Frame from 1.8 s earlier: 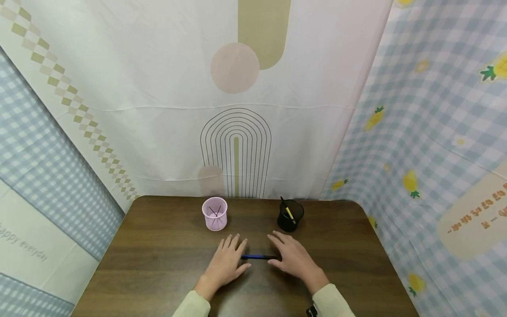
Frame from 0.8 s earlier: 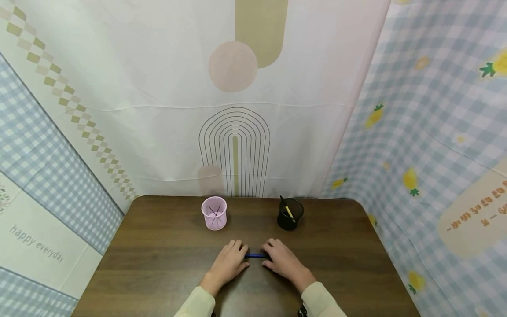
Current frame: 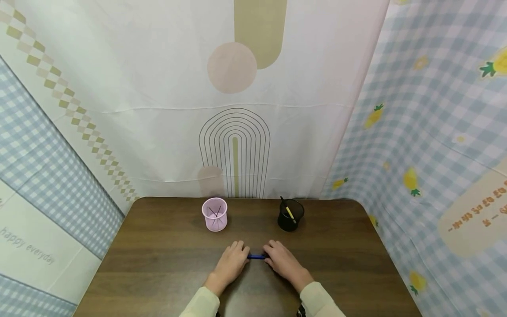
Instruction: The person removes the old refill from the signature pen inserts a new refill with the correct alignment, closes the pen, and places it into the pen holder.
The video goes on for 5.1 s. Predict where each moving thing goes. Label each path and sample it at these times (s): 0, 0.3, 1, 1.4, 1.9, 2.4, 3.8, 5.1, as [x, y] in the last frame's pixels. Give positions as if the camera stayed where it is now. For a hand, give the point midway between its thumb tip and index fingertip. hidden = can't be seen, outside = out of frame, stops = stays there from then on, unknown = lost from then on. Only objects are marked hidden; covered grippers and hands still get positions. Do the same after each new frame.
blue pen barrel: [253, 257] [253, 257] [254, 255] [255, 251] [256, 248] [257, 244] [262, 230] [263, 228]
black pen grip with refill: [268, 257] [268, 257] [269, 255] [270, 251] [272, 248] [276, 244] [283, 230] [286, 229]
left hand: [249, 256] [249, 256] [252, 254] [252, 250] [253, 248] [254, 244] [259, 227] [261, 227]
right hand: [266, 257] [267, 257] [268, 254] [268, 252] [270, 249] [273, 245] [282, 232] [284, 230]

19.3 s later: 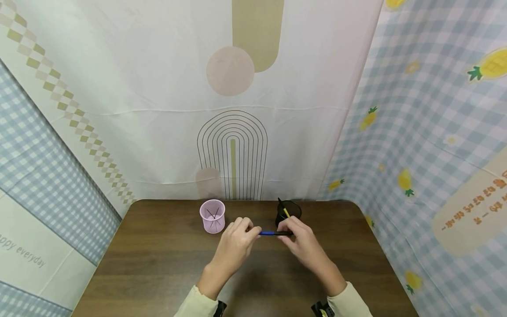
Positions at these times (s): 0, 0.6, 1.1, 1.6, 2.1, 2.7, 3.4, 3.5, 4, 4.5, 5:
blue pen barrel: [261, 233] [262, 233] [262, 232] [262, 232] [261, 232] [261, 231] [259, 231] [258, 230] [255, 229] [252, 229] [249, 229]
left hand: [262, 232] [262, 232] [262, 231] [262, 231] [262, 230] [261, 230] [260, 229] [259, 229] [257, 229] [253, 228] [251, 227]
right hand: [280, 235] [278, 233] [278, 233] [278, 234] [280, 234] [282, 234] [282, 234] [283, 234] [285, 232] [287, 231] [289, 230]

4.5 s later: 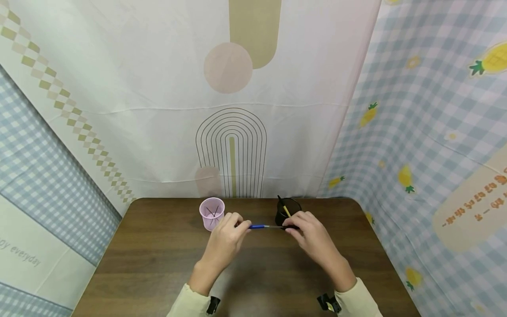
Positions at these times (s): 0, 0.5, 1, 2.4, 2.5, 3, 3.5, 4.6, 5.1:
blue pen barrel: [251, 227] [249, 227] [249, 233] [253, 266] [253, 267] [252, 271] stops
left hand: [253, 226] [250, 225] [251, 232] [254, 266] [254, 266] [254, 272] [255, 272] [257, 249] [256, 230]

